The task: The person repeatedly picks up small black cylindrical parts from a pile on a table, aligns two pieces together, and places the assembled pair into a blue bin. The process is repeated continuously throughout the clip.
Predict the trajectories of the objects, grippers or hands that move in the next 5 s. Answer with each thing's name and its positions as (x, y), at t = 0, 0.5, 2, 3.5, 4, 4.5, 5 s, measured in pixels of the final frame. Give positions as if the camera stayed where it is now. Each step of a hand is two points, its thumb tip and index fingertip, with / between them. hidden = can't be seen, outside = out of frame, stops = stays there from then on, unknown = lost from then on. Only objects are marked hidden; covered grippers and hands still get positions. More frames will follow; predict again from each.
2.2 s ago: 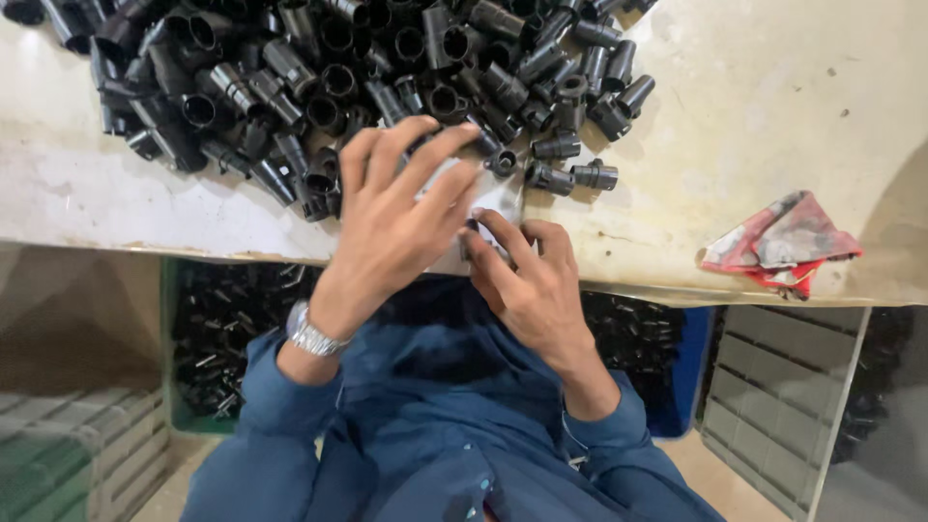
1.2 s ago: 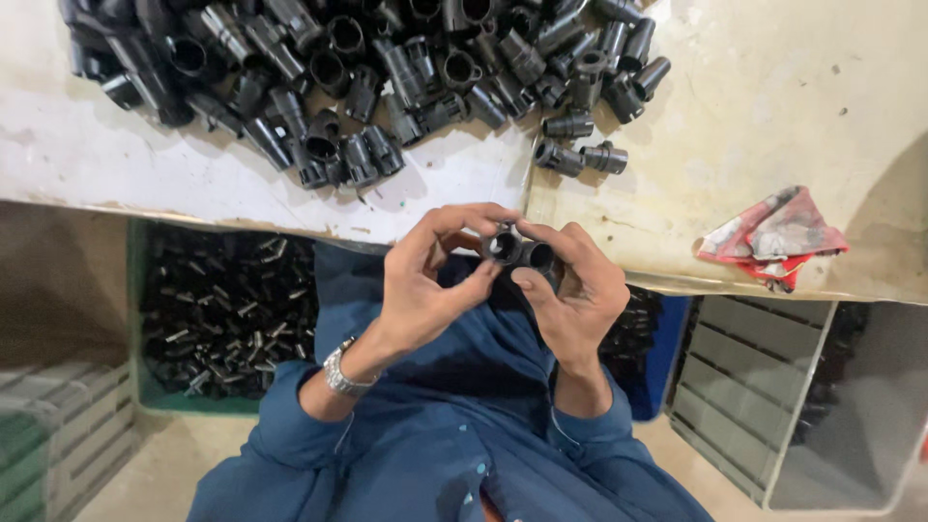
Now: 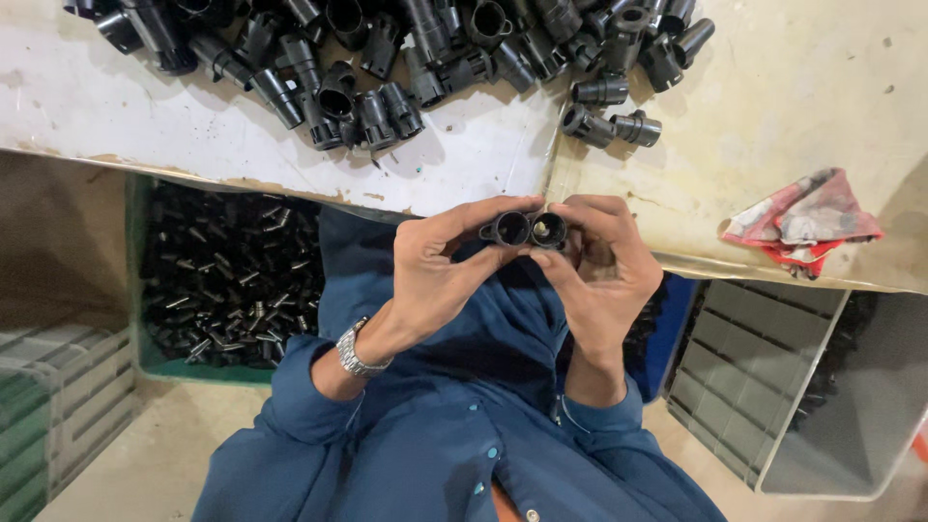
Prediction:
black plastic cylindrical part: (509, 229) (500, 242) (520, 248) hidden hidden hidden hidden
black plastic cylindrical part: (548, 229) (540, 224) (556, 258) hidden hidden hidden hidden
black plastic cylindrical part: hidden hidden hidden hidden hidden (533, 142) (570, 222)
left hand: (517, 244)/(522, 199) (505, 238)/(516, 203) (521, 269)/(535, 213) (263, 281)/(218, 221) (418, 136)/(426, 99) (465, 117)/(469, 70) (498, 194)/(505, 165)
right hand: (533, 246)/(562, 208) (524, 242)/(567, 207) (523, 274)/(576, 240) (511, 258)/(517, 246) (524, 165)/(516, 124) (529, 160)/(552, 114) (548, 241)/(584, 198)

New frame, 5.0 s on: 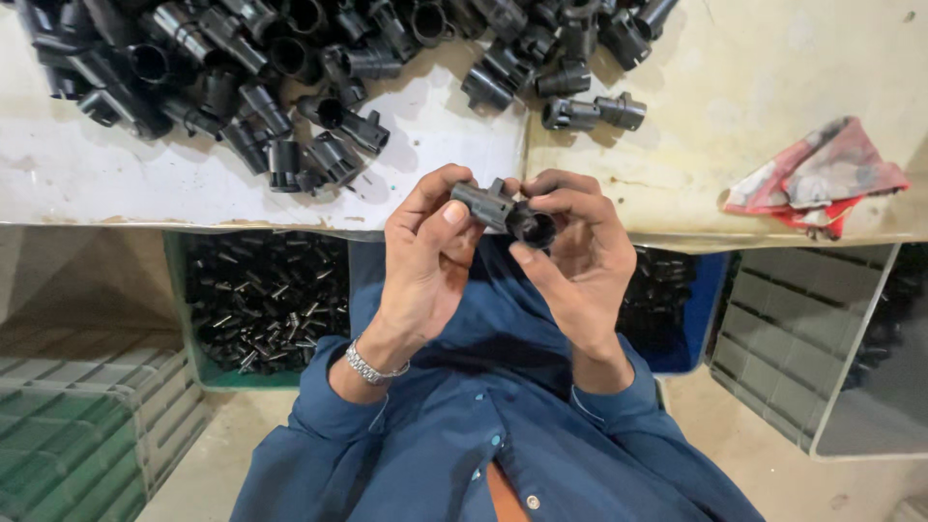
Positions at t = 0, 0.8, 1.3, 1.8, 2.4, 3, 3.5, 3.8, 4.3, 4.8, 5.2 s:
black plastic cylindrical part: (532, 226) (613, 212) (596, 230) (636, 249) (633, 265) (712, 304) hidden hidden hidden hidden hidden
black plastic cylindrical part: (483, 204) (439, 161) (411, 133) (411, 133) (411, 133) (411, 133) (411, 133) (411, 133) (411, 133) (411, 133) (437, 167)
black plastic cylindrical part: (570, 115) (570, 115) (570, 115) (531, 173) (525, 215) (526, 223) (574, 269) (540, 259) (531, 273) (695, 298) hidden
left hand: (460, 203)/(466, 171) (474, 121)/(480, 84) (530, 161)/(542, 117) (538, 198)/(550, 141) (522, 235)/(543, 191) (525, 240)/(548, 202) (562, 255)/(587, 241) (513, 240)/(538, 241) (545, 255)/(556, 265) (512, 238)/(515, 221) (411, 160)/(430, 112)
right hand: (513, 248)/(542, 200) (596, 229)/(625, 186) (576, 249)/(607, 208) (606, 258)/(655, 224) (657, 293)/(612, 250) (679, 293)/(724, 285) (606, 309)/(647, 268) (520, 282)/(558, 234) (503, 278)/(565, 256) (662, 287)/(704, 298) (649, 246)/(662, 243)

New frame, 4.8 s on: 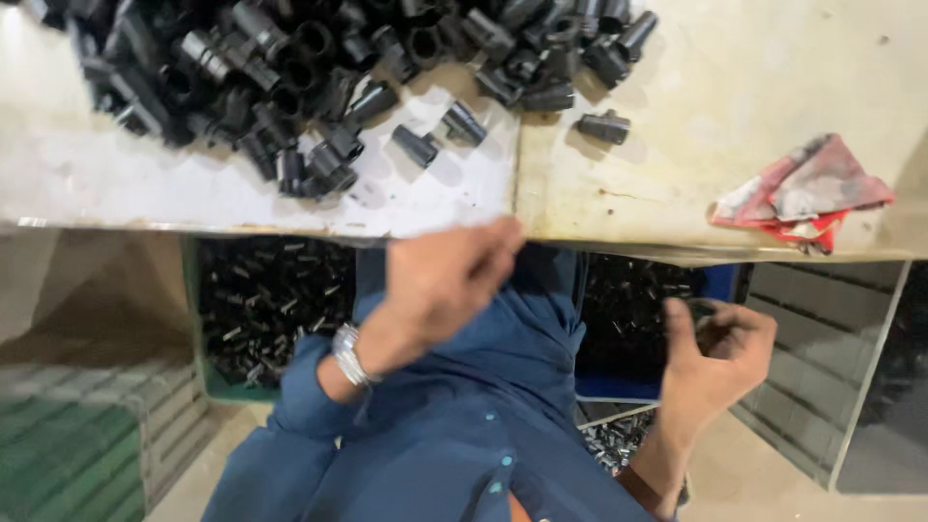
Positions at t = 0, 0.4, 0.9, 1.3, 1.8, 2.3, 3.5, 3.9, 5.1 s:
black plastic cylindrical part: (415, 145) (438, 178) (468, 219) (519, 239) (515, 242) (484, 235) hidden hidden hidden
black plastic cylindrical part: (602, 128) (602, 128) (576, 193) (547, 254) (545, 255) (511, 249) (559, 191) (527, 223) hidden
black plastic cylindrical part: (464, 123) (464, 123) (464, 123) (464, 123) (464, 123) (464, 123) (431, 147) (491, 225) hidden
left hand: (510, 244)/(511, 227) (415, 171)/(432, 125) (485, 242)/(451, 197) (505, 260)/(511, 215) (506, 264)/(510, 219) (486, 263)/(469, 218) (423, 174)/(415, 141) (496, 248)/(462, 221) (585, 301)/(592, 286)
right hand: (663, 301)/(706, 312) (648, 259)/(660, 256) (558, 202)/(579, 176) (493, 273)/(545, 218) (494, 274)/(541, 215) (467, 276)/(481, 211) (541, 212)/(557, 168) (526, 243)/(529, 198) unknown

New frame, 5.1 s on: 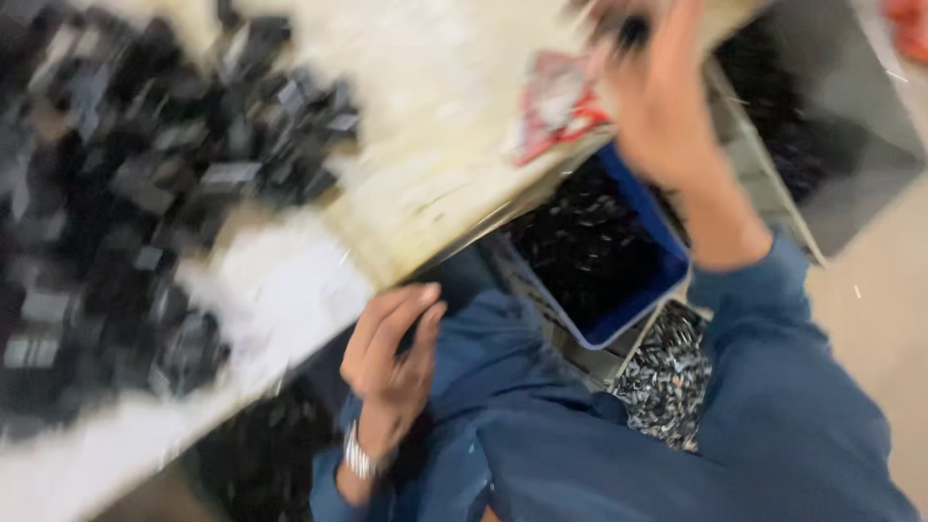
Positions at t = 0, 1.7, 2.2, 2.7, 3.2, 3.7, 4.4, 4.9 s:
black plastic cylindrical part: hidden hidden hidden (403, 228) (408, 249) (380, 290) (358, 297) hidden
black plastic cylindrical part: hidden hidden hidden hidden (298, 259) (350, 306) (338, 322) hidden
left hand: (438, 299)/(424, 288) (325, 326)/(342, 313) (291, 221)/(268, 187) (227, 284)/(214, 250) (317, 261)/(270, 245) (378, 318)/(333, 290) (368, 334)/(322, 310) (276, 441)/(239, 422)

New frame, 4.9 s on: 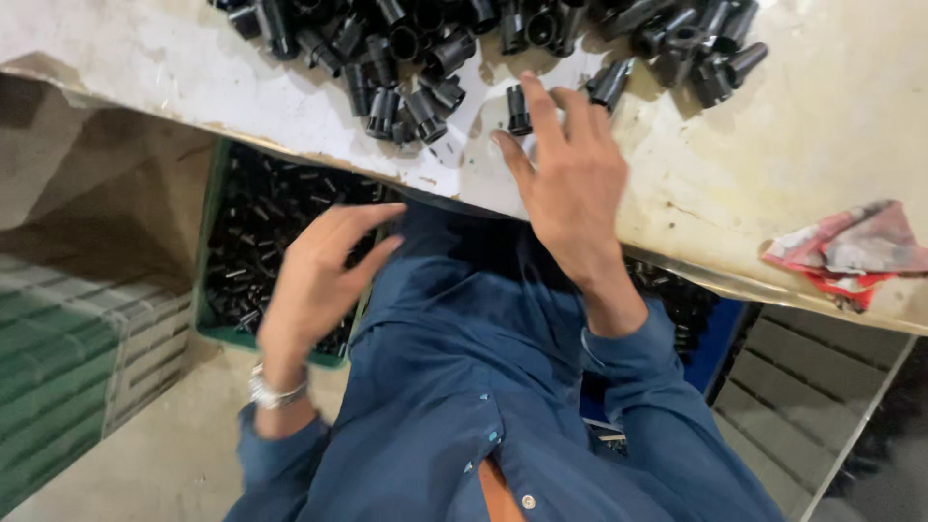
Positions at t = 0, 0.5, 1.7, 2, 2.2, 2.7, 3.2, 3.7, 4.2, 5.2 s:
black plastic cylindrical part: (518, 110) (611, 225) (604, 261) (608, 265) (615, 272) (622, 264) (607, 265) (622, 256) (598, 284) (551, 292)
black plastic cylindrical part: (423, 116) hidden (551, 238) (549, 243) (556, 253) (564, 248) (574, 241) (595, 234) (580, 249) (548, 275)
left hand: (395, 245)/(393, 203) (457, 144)/(464, 91) (541, 254)/(559, 200) (539, 253)/(557, 210) (542, 257)/(565, 223) (544, 246)/(574, 221) (555, 252)/(557, 219) (581, 262)/(576, 236) (564, 251)/(568, 229) (535, 272)/(568, 231)
right hand: (508, 137)/(530, 81) (595, 237)/(619, 201) (609, 279)/(627, 241) (623, 285)/(629, 237) (635, 288)/(633, 240) (626, 281)/(637, 234) (596, 271)/(639, 235) (604, 261)/(639, 226) (585, 282)/(619, 247) (565, 308)/(598, 267)

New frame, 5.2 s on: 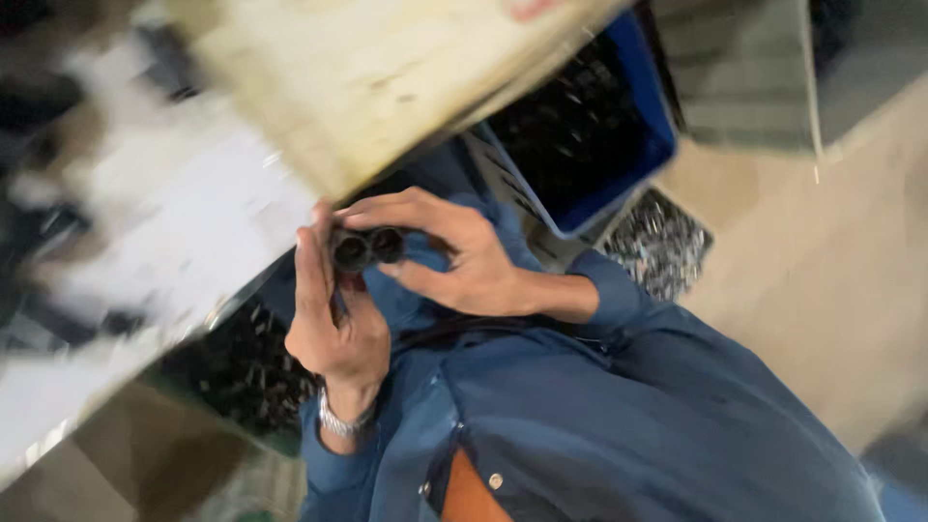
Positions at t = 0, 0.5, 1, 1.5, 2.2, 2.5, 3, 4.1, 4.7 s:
black plastic cylindrical part: hidden hidden hidden (42, 284) (32, 256) (78, 251) (168, 234) (233, 249) (248, 259)
black plastic cylindrical part: hidden hidden hidden hidden outside (70, 171) (220, 163) (258, 194) (241, 233)
left hand: (336, 263)/(291, 225) (465, 247)/(477, 182) (151, 324)/(112, 312) (51, 291)/outside (58, 281)/outside (92, 280)/(6, 256) (192, 254)/(76, 250) (206, 323)/(191, 244) (201, 313)/(215, 237)
right hand: (386, 268)/(357, 219) (579, 160)/(622, 107) (410, 133)/(384, 113) (106, 240)/(5, 246) (107, 180)/outside (130, 170)/(40, 133) (247, 181)/(196, 126) (273, 213)/(233, 140) (262, 261)/(219, 159)

